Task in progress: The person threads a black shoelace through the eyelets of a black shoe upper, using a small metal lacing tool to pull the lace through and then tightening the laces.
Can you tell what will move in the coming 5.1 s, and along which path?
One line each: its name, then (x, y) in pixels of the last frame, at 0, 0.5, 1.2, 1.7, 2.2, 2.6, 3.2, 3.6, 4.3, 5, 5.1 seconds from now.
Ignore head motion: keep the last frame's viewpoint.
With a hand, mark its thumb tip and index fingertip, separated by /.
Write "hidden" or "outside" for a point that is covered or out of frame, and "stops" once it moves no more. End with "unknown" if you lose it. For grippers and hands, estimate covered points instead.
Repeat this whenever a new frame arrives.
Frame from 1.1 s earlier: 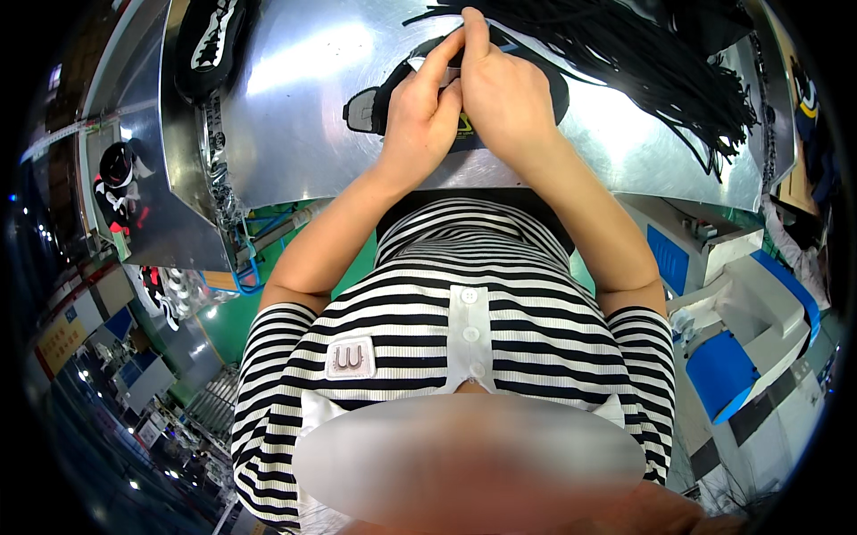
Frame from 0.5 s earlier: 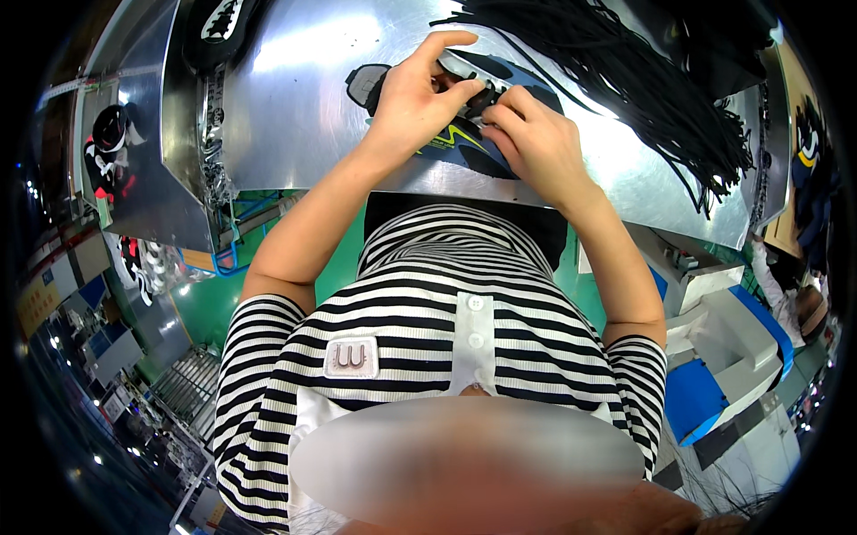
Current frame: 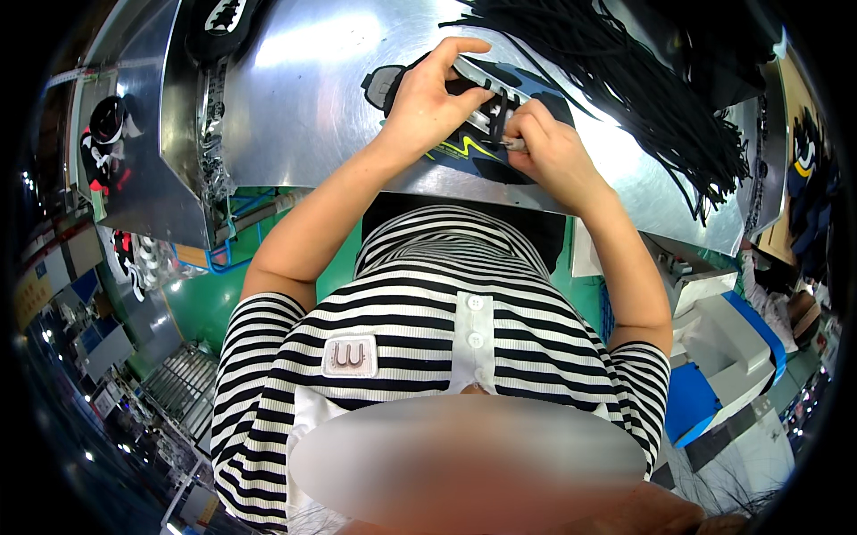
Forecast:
black shoe upper with blue and yellow trim: (475, 118) (477, 116) (481, 112) (496, 102) (502, 102) (496, 104) (498, 98) (498, 98) (499, 125) stops
black shoelace: (499, 112) (503, 109) (506, 94) (509, 96) (521, 99) (521, 92) (522, 91) (522, 93) (524, 132) (511, 136) (510, 133)
small metal lacing tool: (513, 143) (528, 138) (529, 120) (504, 229) (562, 158) (549, 130) (526, 141) (523, 141) (562, 103) (543, 117) (540, 113)
left hand: (481, 95)/(484, 52) (484, 107)/(487, 54) (501, 94)/(501, 58) (498, 48)/(484, 39) (481, 104)/(474, 54) (480, 109)/(478, 88) (493, 117)/(485, 94) (490, 127)/(491, 102) (482, 160)/(496, 139) (491, 111)/(490, 81) (491, 106)/(496, 86)
right hand: (513, 150)/(517, 134) (522, 141)/(524, 127) (512, 102)/(507, 83) (489, 200)/(468, 191) (534, 145)/(525, 139) (510, 115)/(508, 115) (513, 138)/(519, 135) (513, 134)/(514, 135) (547, 103)/(551, 94) (518, 114)/(524, 108) (518, 113)/(524, 108)

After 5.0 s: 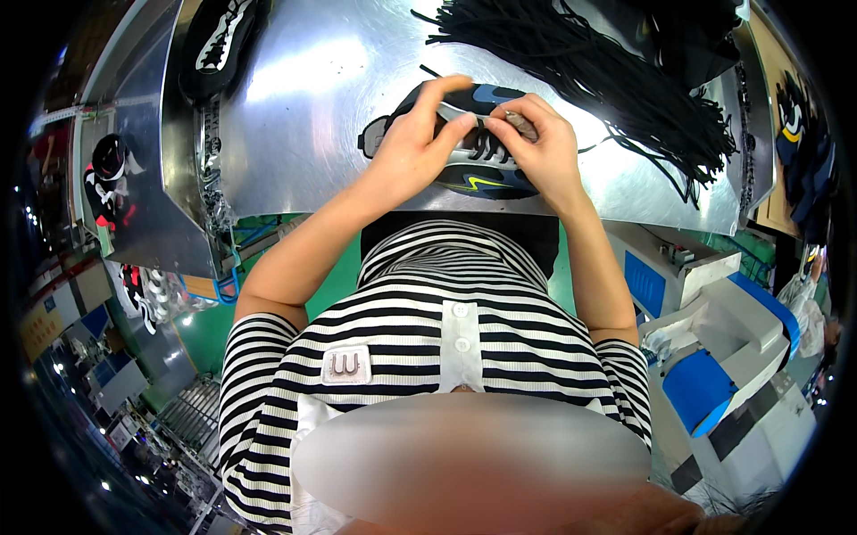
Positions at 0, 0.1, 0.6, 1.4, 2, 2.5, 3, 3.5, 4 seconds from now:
black shoe upper with blue and yellow trim: (471, 140) (470, 138) (474, 138) (495, 80) (463, 81) (402, 131) (224, 115) (303, 113) (318, 117)
black shoelace: (487, 144) (486, 142) (489, 139) (503, 65) (477, 79) (419, 167) (275, 125) (333, 168) (354, 146)
small metal lacing tool: (517, 123) (514, 119) (531, 128) (620, 87) (612, 98) (564, 137) (483, 83) (362, 113) hidden
left hand: (465, 123)/(461, 95) (465, 118)/(469, 98) (466, 111)/(477, 94) (396, 72)/(415, 47) (355, 99)/(374, 60) (321, 191)/(334, 133) (207, 152)/(216, 106) (290, 141)/(308, 94) (296, 150)/(313, 103)
right hand: (492, 123)/(498, 116) (492, 122)/(498, 117) (511, 129)/(518, 122) (591, 66)/(602, 74) (569, 78)/(597, 85) (508, 143)/(550, 124) (452, 91)/(447, 83) (347, 127)/(318, 95) (376, 120)/(362, 100)

